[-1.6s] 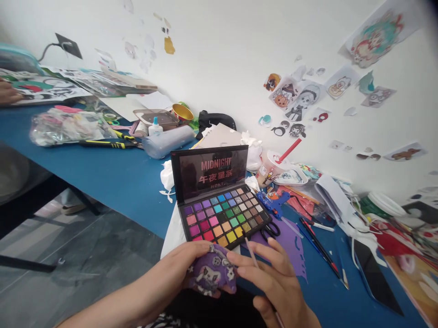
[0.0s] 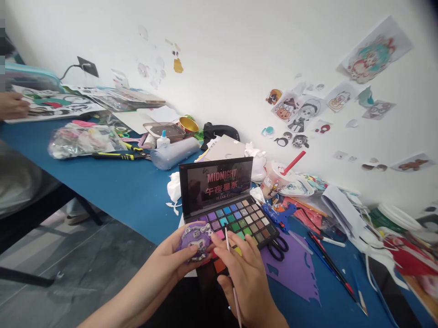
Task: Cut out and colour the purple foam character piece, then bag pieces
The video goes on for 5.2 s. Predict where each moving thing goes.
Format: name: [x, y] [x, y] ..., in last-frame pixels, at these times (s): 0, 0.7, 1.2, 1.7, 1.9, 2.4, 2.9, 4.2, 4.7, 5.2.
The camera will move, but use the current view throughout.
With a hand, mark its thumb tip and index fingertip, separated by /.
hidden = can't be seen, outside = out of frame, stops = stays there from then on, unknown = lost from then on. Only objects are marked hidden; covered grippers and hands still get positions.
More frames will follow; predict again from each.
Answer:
purple foam character piece: [196, 241] [202, 243] [206, 245] [207, 244] [208, 247] [213, 252] [213, 253] [183, 233] [193, 241] [193, 239]
thin pink makeup brush: [233, 276] [218, 281] [226, 281] [246, 285] [238, 283] [239, 290] [243, 291] [228, 251] [222, 277] [220, 280]
left hand: [203, 240]/[206, 220] [208, 242]/[206, 223] [214, 244]/[213, 224] [210, 245]/[213, 225] [212, 247]/[214, 225] [218, 253]/[220, 233] [219, 254]/[220, 235] [183, 230]/[191, 216] [197, 242]/[202, 223] [195, 240]/[201, 219]
right hand: [218, 278]/[214, 252] [199, 281]/[219, 241] [209, 280]/[225, 238] [228, 285]/[231, 251] [225, 285]/[227, 254] [226, 292]/[222, 265] [228, 295]/[225, 265] [219, 242]/[214, 225] [208, 282]/[203, 252] [207, 281]/[204, 251]

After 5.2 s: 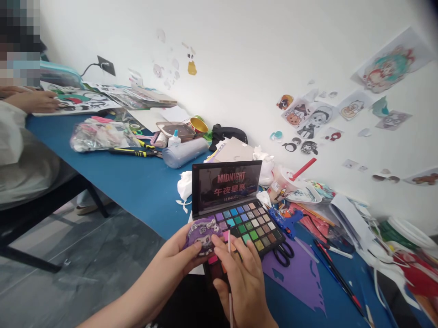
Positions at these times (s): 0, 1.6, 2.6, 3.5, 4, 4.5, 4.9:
purple foam character piece: [204, 237] [210, 244] [200, 229] [206, 229] stops
thin pink makeup brush: [230, 278] [229, 275] [242, 275] [232, 280] [215, 284] stops
left hand: [207, 237]/[211, 218] [215, 247]/[220, 227] [191, 215]/[205, 206] [185, 212]/[207, 204] [179, 211]/[205, 204] stops
right hand: [218, 277]/[215, 248] [212, 283]/[214, 251] [233, 263]/[229, 241] [217, 293]/[213, 254] [205, 306]/[199, 263] [200, 303]/[199, 262] [203, 303]/[202, 264]

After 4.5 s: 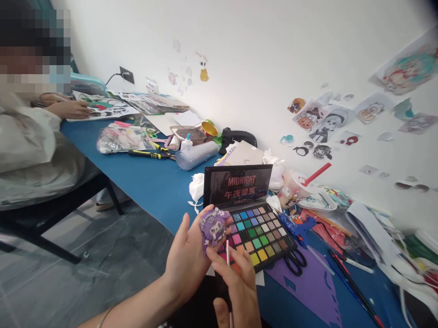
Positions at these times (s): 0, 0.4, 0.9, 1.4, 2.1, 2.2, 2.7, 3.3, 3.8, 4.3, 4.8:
thin pink makeup brush: [229, 284] [230, 285] [236, 281] [234, 286] [271, 282] [263, 270] [245, 254] [236, 278] [232, 278] [240, 280] [234, 282]
left hand: [192, 214]/[211, 204] [192, 213]/[213, 205] [191, 215]/[215, 207] [194, 212]/[220, 206] [219, 232]/[218, 209] [216, 231]/[213, 206] [210, 228]/[208, 203] [214, 237]/[214, 208] [214, 235]/[214, 209] [213, 242]/[220, 214] [214, 241]/[221, 215]
right hand: [214, 301]/[211, 261] [216, 301]/[214, 263] [217, 298]/[219, 253] [221, 310]/[219, 268] [258, 268]/[253, 251] [251, 256]/[246, 239] [239, 246]/[234, 229] [219, 287]/[216, 259] [216, 282]/[214, 252] [230, 293]/[221, 268] [217, 287]/[213, 257]

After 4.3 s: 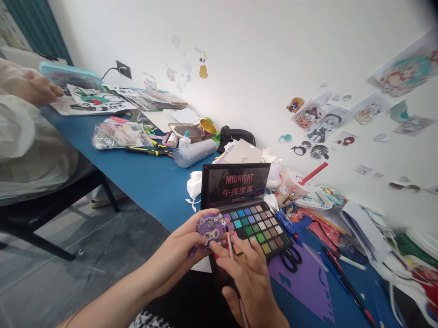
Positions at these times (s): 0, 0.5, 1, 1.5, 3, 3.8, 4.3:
purple foam character piece: [212, 230] [212, 230] [216, 228] [214, 225] [259, 244] [311, 261] [304, 270]
thin pink makeup brush: [237, 276] [230, 278] [255, 278] [243, 279] [298, 273] [367, 303] [358, 316]
left hand: [210, 240]/[217, 212] [211, 239]/[218, 213] [211, 237]/[217, 206] [211, 233]/[212, 203] [258, 212]/[263, 214] [311, 263]/[295, 255] [301, 271]/[297, 268]
right hand: [226, 289]/[218, 265] [214, 284]/[210, 254] [244, 277]/[237, 256] [229, 278]/[227, 254] [281, 249]/[275, 254] [339, 268]/[327, 272] [341, 291]/[330, 277]

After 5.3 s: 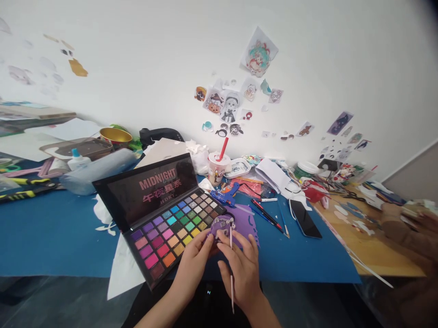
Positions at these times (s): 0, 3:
purple foam character piece: [222, 229] [249, 230]
black Midnight eyeshadow palette: [160, 215] [167, 232]
left hand: [218, 234]/[221, 231] [208, 267]/[214, 252]
right hand: [223, 261]/[216, 250] [272, 216]/[275, 217]

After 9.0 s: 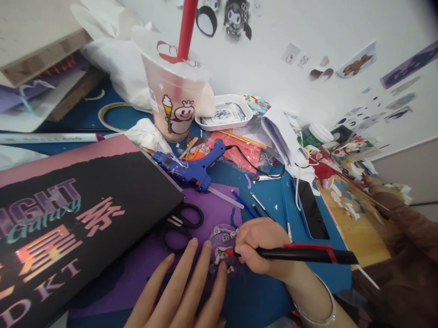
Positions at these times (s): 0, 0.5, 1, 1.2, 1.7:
red and black pen: [294, 253] [314, 233] [275, 201] [275, 200] [286, 209]
right hand: [238, 244]/[260, 261] [266, 222]/[267, 241] [287, 203]/[280, 204] [278, 210]/[274, 205] [232, 263]/[239, 239]

